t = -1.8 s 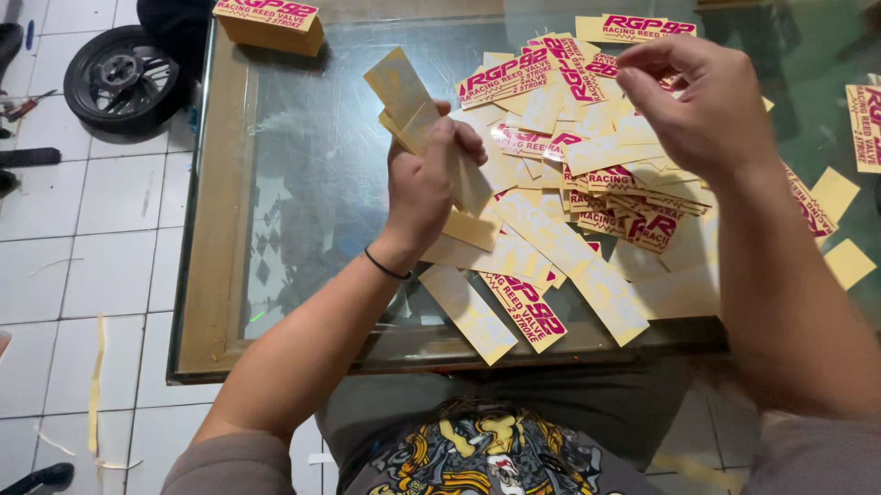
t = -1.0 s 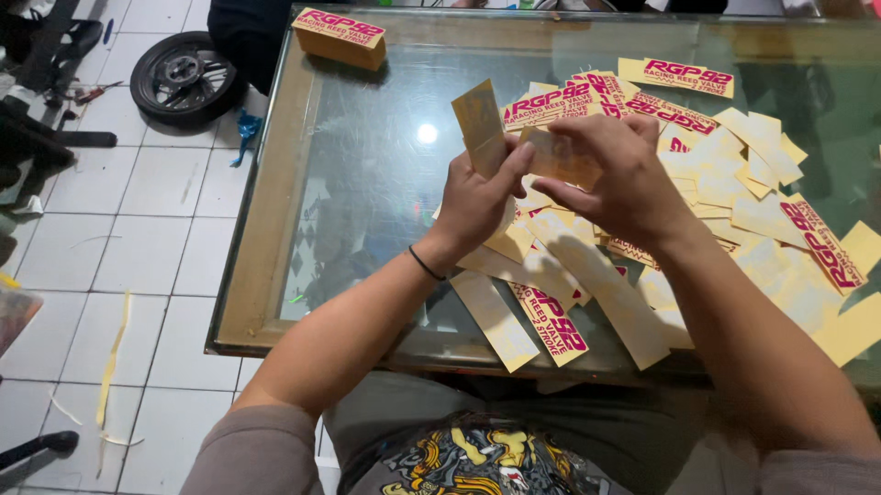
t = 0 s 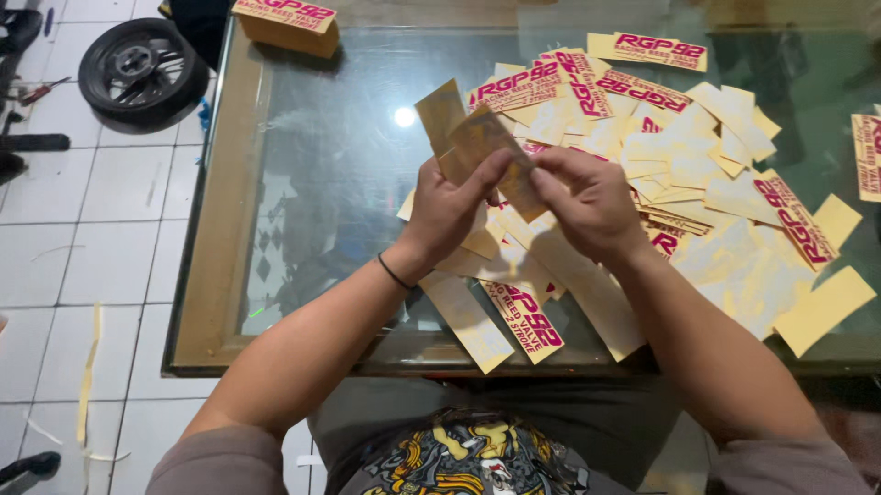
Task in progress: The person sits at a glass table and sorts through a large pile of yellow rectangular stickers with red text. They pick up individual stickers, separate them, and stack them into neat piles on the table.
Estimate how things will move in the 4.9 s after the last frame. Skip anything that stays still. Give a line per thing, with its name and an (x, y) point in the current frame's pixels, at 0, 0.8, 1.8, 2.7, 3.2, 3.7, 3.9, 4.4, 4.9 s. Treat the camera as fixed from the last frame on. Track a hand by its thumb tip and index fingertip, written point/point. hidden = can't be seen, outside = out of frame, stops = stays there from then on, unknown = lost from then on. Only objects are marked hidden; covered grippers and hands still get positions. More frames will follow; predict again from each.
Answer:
bunch of yellow stickers: (454, 138) (450, 162) (472, 168) (495, 180) (469, 165) (464, 170) (465, 173) (458, 153) (452, 160)
yellow sticker with pale lettering: (498, 162) (467, 174) hidden hidden hidden hidden hidden hidden hidden
yellow sticker with pale lettering: hidden (669, 161) (526, 166) hidden hidden hidden hidden hidden hidden
yellow sticker with pale lettering: hidden hidden hidden hidden (625, 102) (522, 157) (525, 157) (464, 150) hidden
left hand: (506, 165)/(504, 167) (468, 156)/(479, 136) (470, 149)/(513, 176) (514, 199)/(516, 210) (494, 164)/(510, 152) (437, 125)/(502, 140) (437, 130)/(503, 144) (464, 131)/(499, 145) (466, 141)/(475, 118)
right hand: (531, 181)/(516, 171) (689, 170)/(690, 167) (542, 128)/(547, 140) (541, 168)/(532, 122) (635, 108)/(635, 108) (531, 149)/(528, 195) (538, 149)/(534, 198) (544, 139)/(553, 165) (690, 171)/(653, 140)

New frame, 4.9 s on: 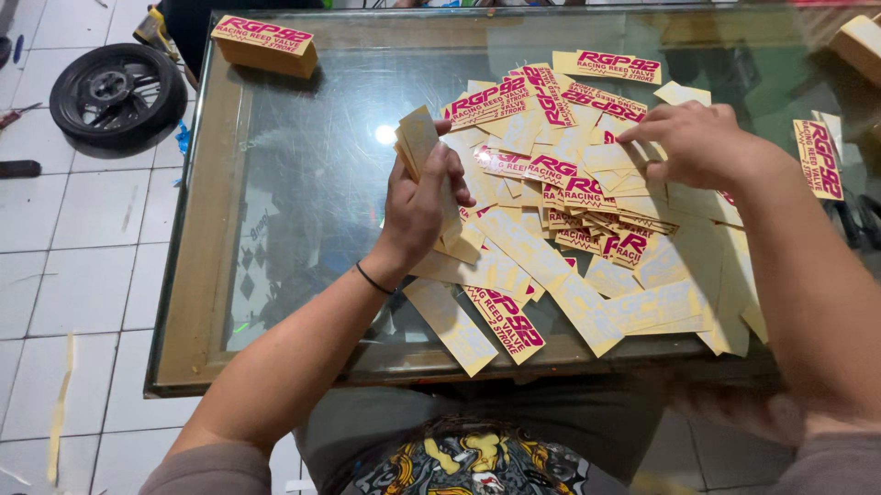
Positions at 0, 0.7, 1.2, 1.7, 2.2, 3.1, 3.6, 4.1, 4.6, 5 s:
bunch of yellow stickers: (429, 172) (439, 181) (461, 192) (404, 147) (474, 139) (411, 161) (422, 175) (423, 186) (419, 143) (400, 147)
yellow sticker with pale lettering: (622, 155) (526, 177) (479, 179) (406, 139) hidden hidden hidden hidden hidden hidden
yellow sticker with pale lettering: hidden hidden hidden hidden hidden (617, 143) (610, 129) (434, 155) hidden hidden
left hand: (442, 153)/(450, 132) (413, 139)/(471, 142) (460, 152)/(504, 175) (370, 132)/(420, 107) (411, 134)/(421, 92) (397, 125)/(433, 137) (374, 139)/(457, 157) (380, 133)/(465, 164) (448, 155)/(445, 162) (433, 139)/(430, 154)
right hand: (654, 176)/(619, 148) (546, 148)/(546, 149) (487, 158)/(501, 157) (446, 203)/(459, 204) (516, 163)/(509, 160) (600, 125)/(593, 114) (609, 138)/(617, 136) (433, 147)/(454, 140) (461, 112)/(426, 66) (464, 157)/(433, 98)

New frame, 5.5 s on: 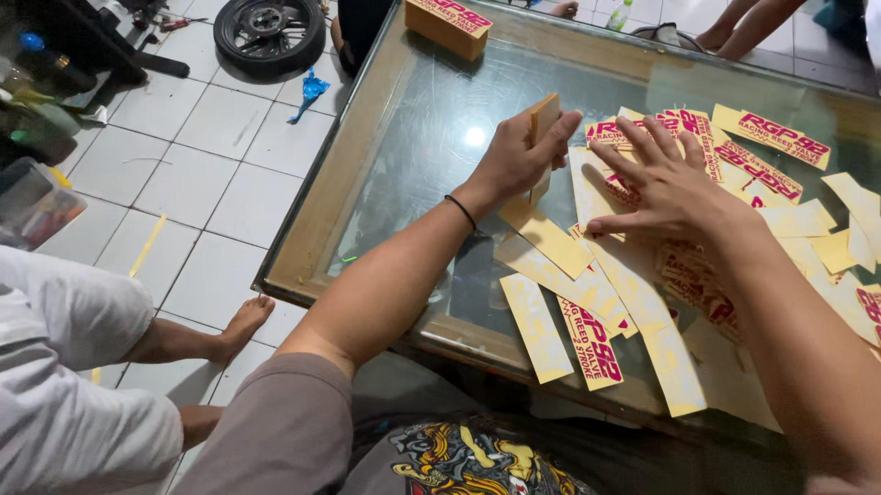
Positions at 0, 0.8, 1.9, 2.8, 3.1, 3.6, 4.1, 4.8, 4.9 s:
bunch of yellow stickers: (544, 138) (613, 158) (533, 138) (549, 143) (551, 151) (556, 155) (553, 160) (565, 164) (563, 163)
yellow sticker with pale lettering: (595, 190) hidden (572, 115) (553, 143) hidden hidden hidden hidden hidden
yellow sticker with pale lettering: hidden hidden hidden hidden hidden hidden (803, 201) (691, 117) (676, 115)
left hand: (576, 126)/(571, 144) (604, 198)/(594, 191) (488, 99)/(544, 99) (557, 116)/(568, 108) (560, 125)/(570, 116) (566, 132)/(578, 123) (568, 136)/(580, 126) (563, 125)/(592, 129) (560, 122)/(591, 128)
right hand: (592, 237)/(589, 153) (638, 185)/(664, 91) (615, 139)/(604, 137) (782, 234)/(759, 187) (766, 241)/(740, 215) (761, 242)/(748, 209) (804, 183)/(800, 194) (706, 112)/(713, 117) (689, 108)/(699, 117)

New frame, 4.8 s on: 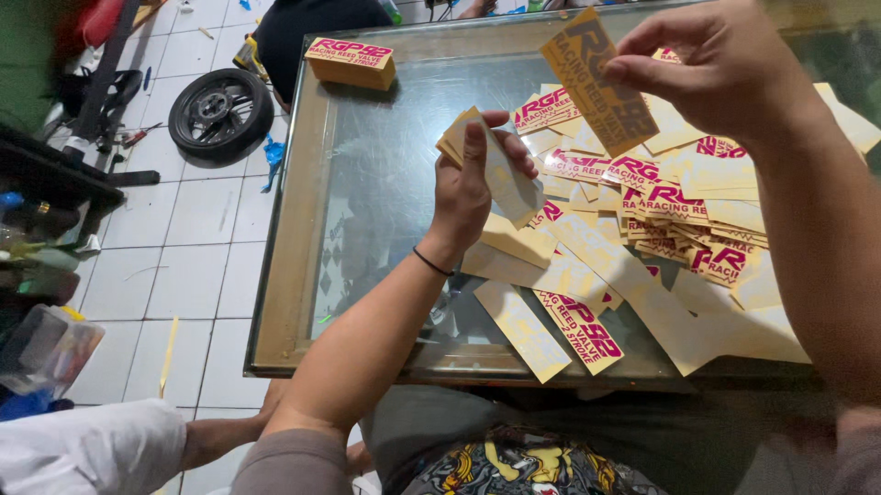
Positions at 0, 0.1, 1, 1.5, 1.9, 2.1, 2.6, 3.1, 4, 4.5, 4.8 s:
bunch of yellow stickers: (493, 168) (490, 168) (497, 152) (503, 162) (497, 162) (495, 160) (505, 175) (490, 168) (471, 139) (481, 138) (474, 149)
yellow sticker with pale lettering: (599, 83) (583, 86) (511, 153) hidden hidden hidden hidden hidden hidden hidden hidden
yellow sticker with pale lettering: hidden hidden hidden (685, 140) (701, 135) (693, 132) (587, 132) (540, 123) hidden hidden hidden
yellow sticker with pale lettering: hidden hidden hidden hidden (695, 126) (693, 97) (574, 71) (644, 76) (483, 138) hidden hidden
left hand: (474, 134)/(508, 126) (470, 133)/(506, 126) (492, 127)/(506, 128) (539, 167)/(533, 158) (534, 161)/(529, 152) (530, 159)/(527, 149) (533, 156)/(534, 157) (511, 138)/(520, 166) (485, 134)/(475, 90) (516, 146)/(512, 148) (483, 133)/(501, 152)
right hand: (611, 74)/(619, 76) (592, 76)/(606, 81) (529, 143)/(543, 156) (686, 156)/(684, 127) (704, 142)/(723, 142) (698, 117)/(708, 131) (590, 104)/(622, 129) (645, 78)/(647, 80) (610, 139)/(605, 137) (744, 196)/(722, 170) (738, 206)/(728, 186)

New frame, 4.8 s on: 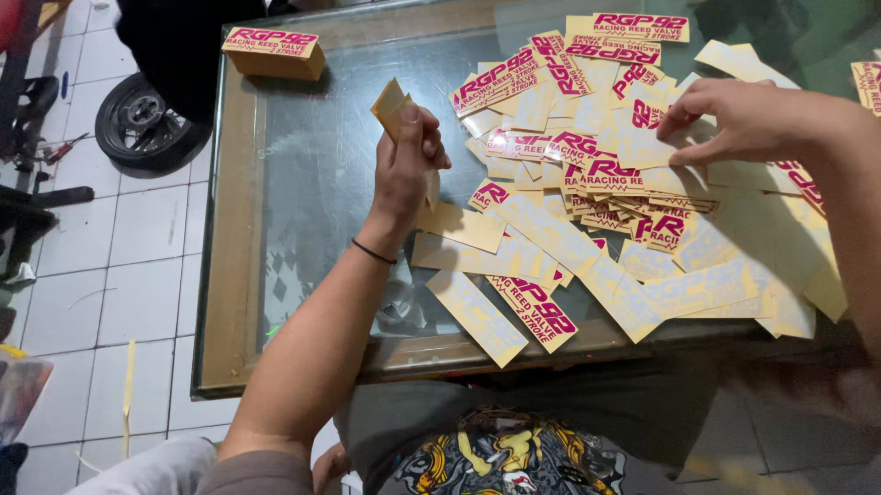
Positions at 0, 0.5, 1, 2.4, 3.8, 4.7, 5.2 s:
bunch of yellow stickers: (406, 135) (412, 141) (424, 134) (436, 150) (415, 136) (425, 136) (420, 130)
yellow sticker with pale lettering: (661, 148) (657, 141) (627, 107) (464, 118) hidden hidden hidden
yellow sticker with pale lettering: hidden (645, 145) (594, 121) (432, 144) hidden hidden hidden
yellow sticker with pale lettering: hidden hidden hidden hidden (598, 119) (547, 78) (422, 121)
left hand: (412, 117)/(436, 136) (415, 120)/(443, 138) (459, 135)/(457, 151) (408, 114)/(478, 121) (419, 109)/(446, 118) (436, 116)/(463, 113) (431, 116)/(443, 100)
right hand: (675, 170)/(666, 151) (668, 167)/(670, 138) (617, 92)/(659, 118) (460, 85)/(467, 78) (616, 149)/(641, 128) (573, 98)/(576, 99) (530, 107)/(542, 120)

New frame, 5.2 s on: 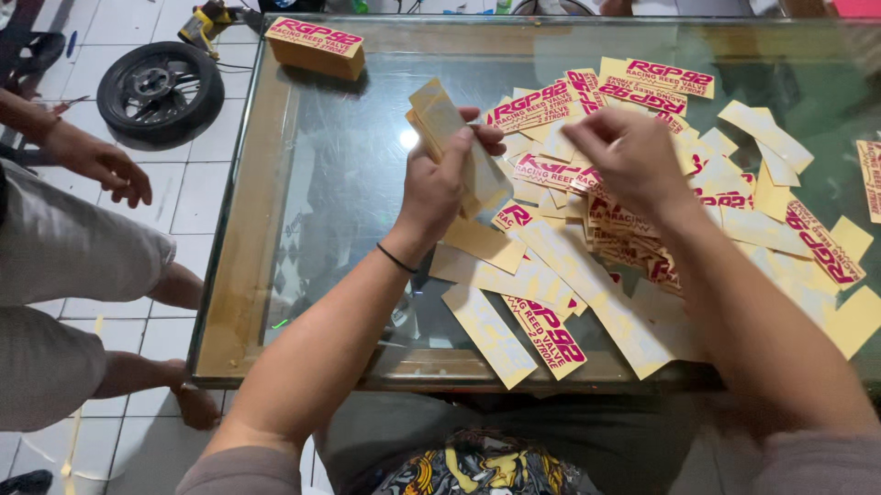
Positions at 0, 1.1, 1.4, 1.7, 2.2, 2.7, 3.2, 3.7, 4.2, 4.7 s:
bunch of yellow stickers: (458, 148) (458, 155) (456, 133) (472, 147) (448, 136) (454, 144) (457, 169) (459, 164) (463, 161) (478, 149)
yellow sticker with pale lettering: hidden (530, 135) (461, 125) hidden hidden hidden hidden hidden hidden hidden
yellow sticker with pale lettering: hidden hidden hidden hidden (634, 126) (645, 123) (504, 159) (479, 156) (477, 153) hidden
left hand: (472, 136)/(484, 123) (482, 143)/(492, 132) (479, 142)/(481, 132) (490, 158)/(490, 140) (480, 140)/(476, 147) (484, 140)/(484, 148) (421, 122)/(504, 158) (441, 132)/(497, 141) (466, 137)/(490, 145) (490, 153)/(492, 140)
right hand: (565, 142)/(573, 156) (562, 154)/(554, 148) (504, 143)/(506, 122) (505, 164)/(474, 112) (630, 154)/(647, 149) (653, 136)/(652, 160) (523, 168)/(531, 181) (496, 161)/(515, 187) (495, 160)/(517, 191) (631, 135)/(648, 149)

